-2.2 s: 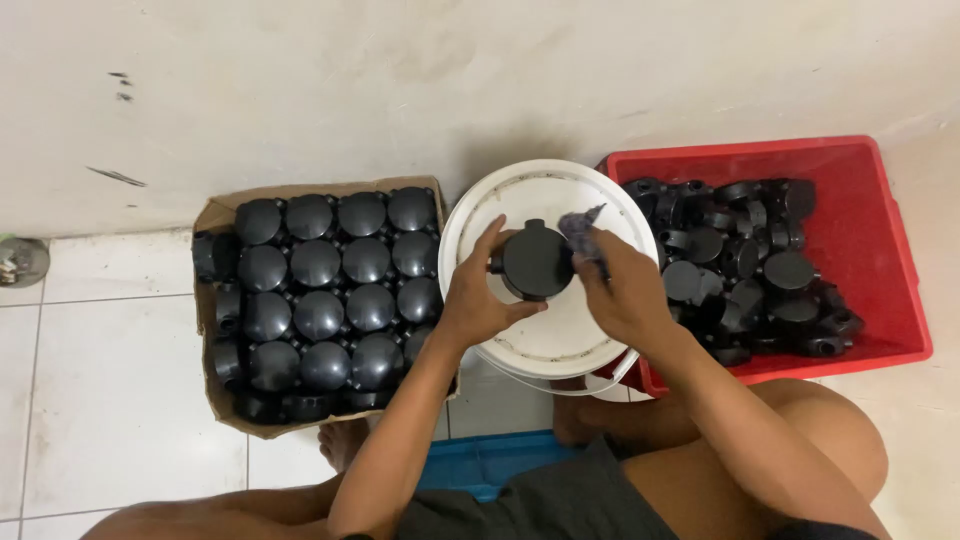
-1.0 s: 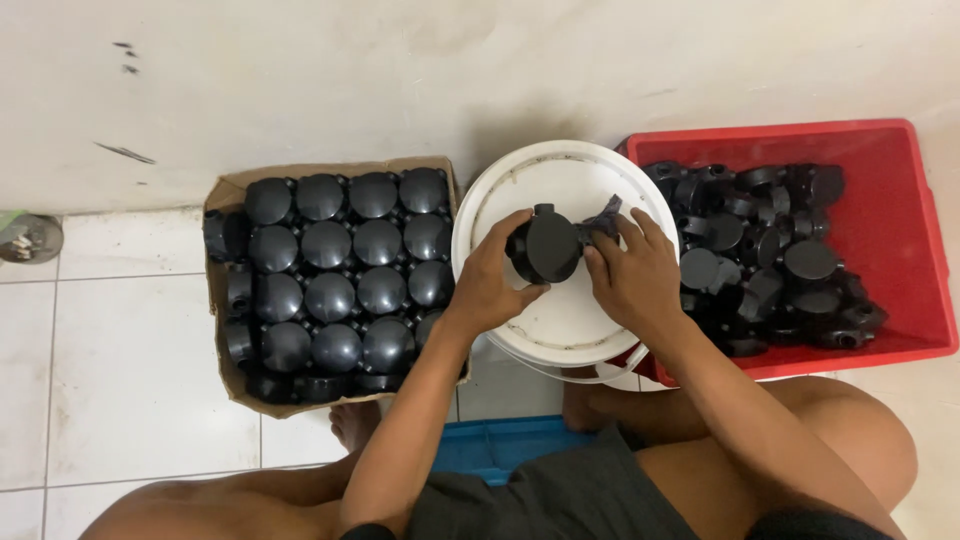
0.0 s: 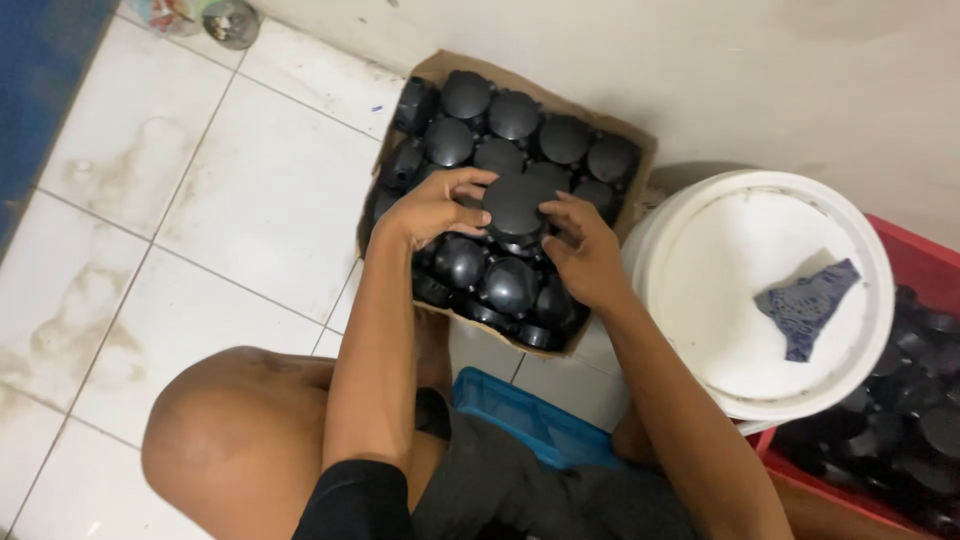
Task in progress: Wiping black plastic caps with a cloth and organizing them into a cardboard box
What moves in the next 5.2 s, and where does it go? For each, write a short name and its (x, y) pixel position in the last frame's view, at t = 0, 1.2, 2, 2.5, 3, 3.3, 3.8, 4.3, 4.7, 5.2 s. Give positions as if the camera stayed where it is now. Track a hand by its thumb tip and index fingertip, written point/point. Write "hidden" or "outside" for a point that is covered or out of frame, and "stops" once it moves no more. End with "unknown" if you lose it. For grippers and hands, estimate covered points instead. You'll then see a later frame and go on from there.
blue patterned cloth: (807, 305) (807, 305) (807, 305) (807, 305) (807, 305) (807, 305) (807, 305) (807, 305) (816, 292) (795, 274)
black plastic cap: (516, 207) (465, 261) stops
black plastic cap: hidden hidden hidden hidden (848, 431) (840, 432) outside (867, 270) (793, 271) (777, 274)
left hand: (488, 221)/(496, 178) (443, 260)/(440, 235) (803, 294)/(804, 288) (910, 453)/(903, 434) (835, 425)/(821, 400) (830, 419)/(812, 392) outside (822, 248)/(834, 222) (753, 264)/(748, 238) (730, 314)/(775, 225)
right hand: (548, 237)/(543, 205) (494, 251)/(493, 242) outside (923, 462)/(919, 451) (864, 425)/(880, 431) (855, 422)/(850, 417) outside (942, 353)/(946, 332) (810, 336)/(805, 324) (805, 308)/(806, 306)

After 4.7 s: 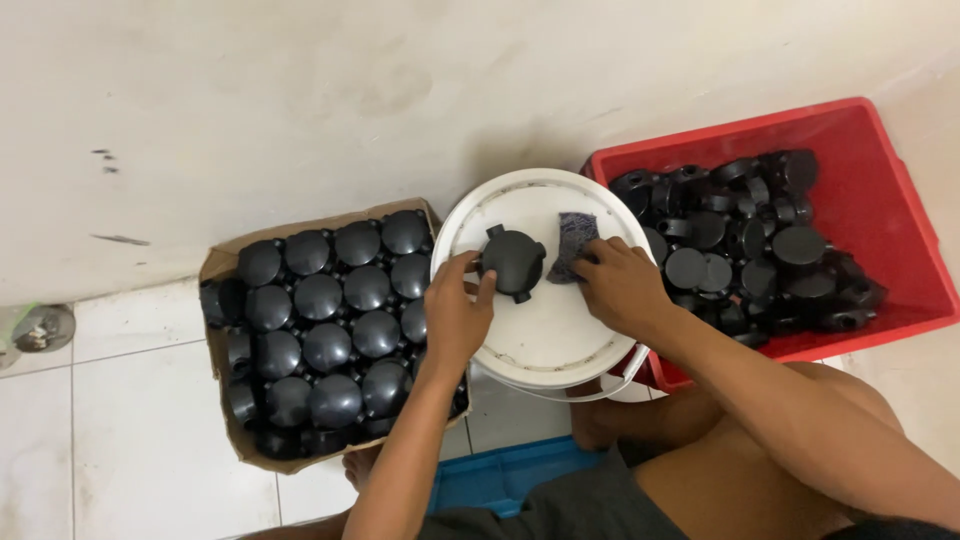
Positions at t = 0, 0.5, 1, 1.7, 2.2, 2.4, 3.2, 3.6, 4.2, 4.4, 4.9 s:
blue patterned cloth: (573, 245) (535, 251) (495, 244) (532, 241) (512, 238) (526, 226) (560, 242) (548, 259) (513, 276) (507, 265) (550, 264)
black plastic cap: (511, 261) (503, 270) (488, 265) (502, 265) (509, 272) (508, 272) (520, 275) (515, 286) (508, 278) stops
left hand: (488, 272)/(476, 253) (510, 314)/(482, 235) (507, 292)/(468, 231) (507, 291)/(468, 229) (513, 307)/(479, 239) (515, 307)/(483, 234) (518, 309)/(502, 242) (524, 321)/(502, 247) (521, 299)/(485, 237) (510, 304)/(472, 228) (533, 300)/(481, 238)
right hand: (583, 284)/(579, 274) (547, 276)/(551, 272) (495, 281)/(495, 237) (514, 293)/(526, 243) (514, 248)/(529, 246) (520, 252)/(521, 243) (565, 257)/(563, 230) (550, 268)/(537, 239) (524, 299)/(507, 281) (496, 315)/(493, 286) (537, 285)/(545, 260)

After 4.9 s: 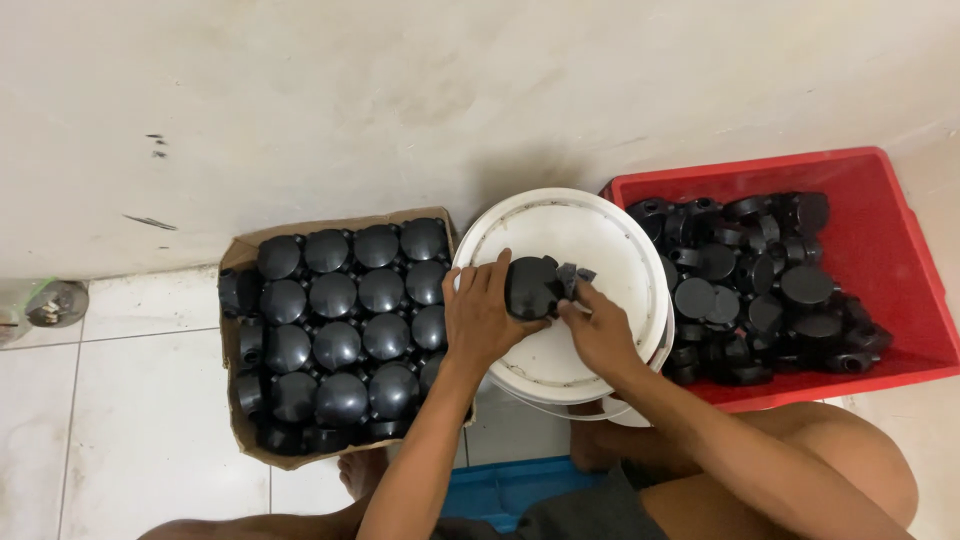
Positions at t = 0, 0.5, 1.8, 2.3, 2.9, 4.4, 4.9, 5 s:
blue patterned cloth: (571, 280) (572, 282) (572, 290) (581, 266) (562, 257) (547, 287) (579, 286) (577, 273)
left hand: (554, 315)/(508, 249) (553, 309)/(503, 253) (550, 311)/(520, 255) (529, 295)/(517, 262) (532, 291)/(514, 266) (534, 291)/(521, 259) (532, 299)/(519, 265) (534, 301)/(520, 265)
right hand: (559, 300)/(566, 277) (556, 294)/(571, 281) (554, 298)/(556, 252) (573, 278)/(564, 263) (547, 290)/(556, 247) (569, 303)/(547, 280) (560, 281)/(570, 285) (575, 283)/(577, 270)

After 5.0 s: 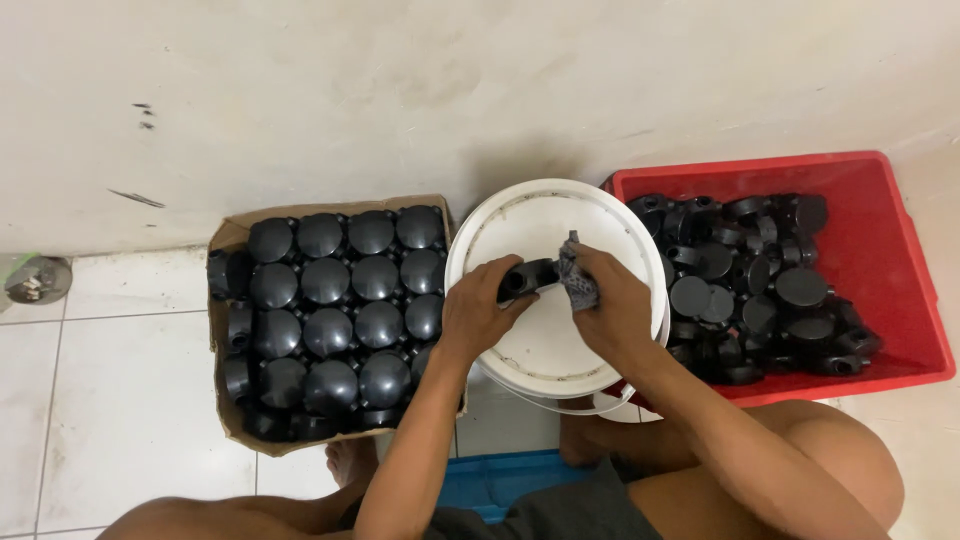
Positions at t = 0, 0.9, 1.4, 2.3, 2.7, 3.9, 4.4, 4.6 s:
blue patterned cloth: (576, 272) (542, 285) (536, 278) (571, 268) (592, 250) (552, 273) (559, 299) (559, 299)
black plastic cap: (530, 278) (527, 273) (526, 279) (530, 278) (550, 287) (529, 281) (546, 294) (546, 292)
left hand: (531, 298)/(518, 261) (527, 296)/(516, 256) (526, 293)/(519, 262) (528, 293)/(523, 259) (534, 318)/(540, 249) (536, 310)/(513, 260) (548, 332)/(522, 270) (549, 330)/(520, 267)
right hand: (573, 281)/(576, 268) (550, 290)/(533, 281) (553, 289)/(527, 266) (547, 283)/(574, 288) (562, 256)/(572, 263) (537, 324)/(544, 272) (572, 243)/(534, 264) (561, 241)/(540, 290)

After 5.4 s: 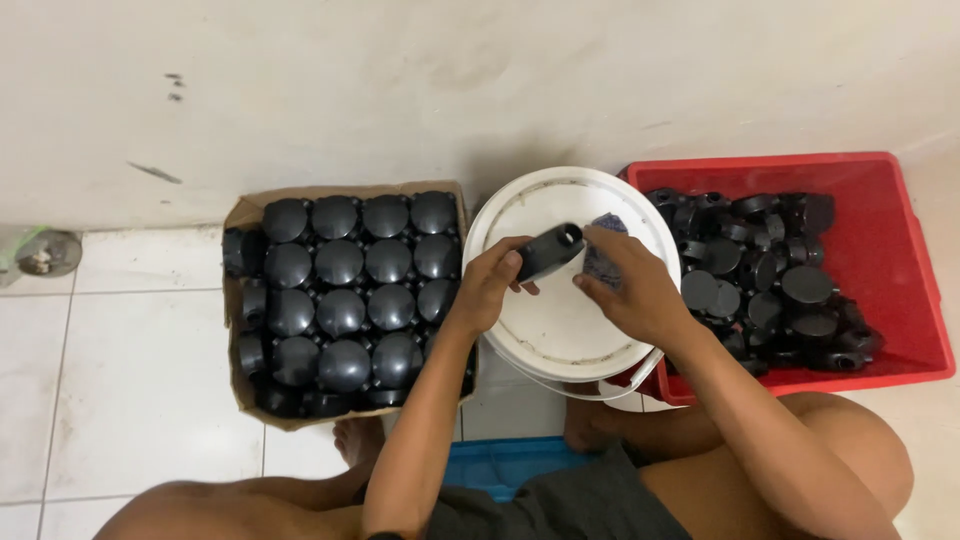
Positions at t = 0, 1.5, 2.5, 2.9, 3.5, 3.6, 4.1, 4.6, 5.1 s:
black plastic cap: (547, 252) (284, 351) (293, 359) stops
black plastic cap: hidden hidden hidden hidden hidden hidden (716, 311) (709, 313) (848, 265)
left hand: (518, 250)/(540, 241) (269, 336)/(266, 326) (256, 322)/(266, 311) (382, 246)/(385, 258) (720, 238)/(702, 260) (739, 260)/(735, 268) (730, 330)/(697, 290) (683, 329)/(652, 301) (784, 287)/(765, 260)
right hand: (580, 281)/(585, 234) (312, 366)/(326, 357) (321, 325)/(314, 315) (445, 260)/(440, 252) (776, 243)/(770, 241) (794, 262)/(789, 259) (696, 318)/(690, 312) (714, 311)/(714, 312) (859, 280)/(860, 276)

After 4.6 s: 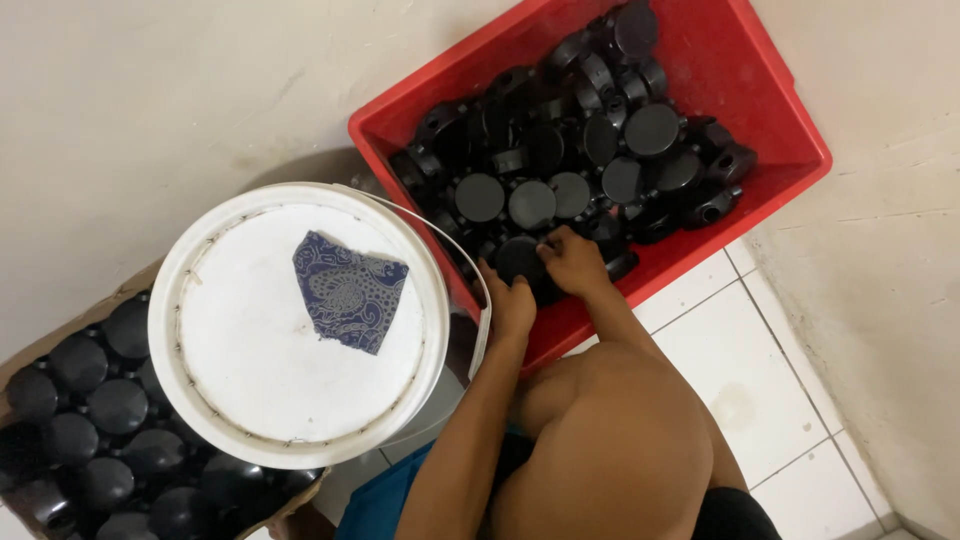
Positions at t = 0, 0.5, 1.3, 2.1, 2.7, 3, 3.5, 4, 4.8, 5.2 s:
blue patterned cloth: (348, 291) (348, 291) (346, 291) (233, 354) (245, 361) (229, 310) (289, 300) (249, 347) (335, 313) (344, 308)
black plastic cap: (522, 262) (546, 222) (126, 441) (137, 438) (122, 457) (138, 444) (159, 421) (145, 438) (185, 407) (192, 402)
left hand: (518, 280)/(479, 260) (524, 253)/(504, 213) (247, 430)/(141, 352) (231, 412)/(121, 358) (231, 422)/(99, 360) (260, 418)/(115, 359) (266, 414)/(159, 347) (236, 413)/(124, 357) (279, 406)/(183, 363) (288, 431)/(181, 363)
right hand: (540, 245)/(550, 236) (608, 196)/(612, 186) (324, 297)/(314, 257) (224, 458)/(177, 429) (226, 455)/(201, 394) (222, 366)/(225, 315) (282, 360)/(282, 333) (230, 436)/(189, 393) (269, 348)/(310, 309) (289, 322)/(305, 324)

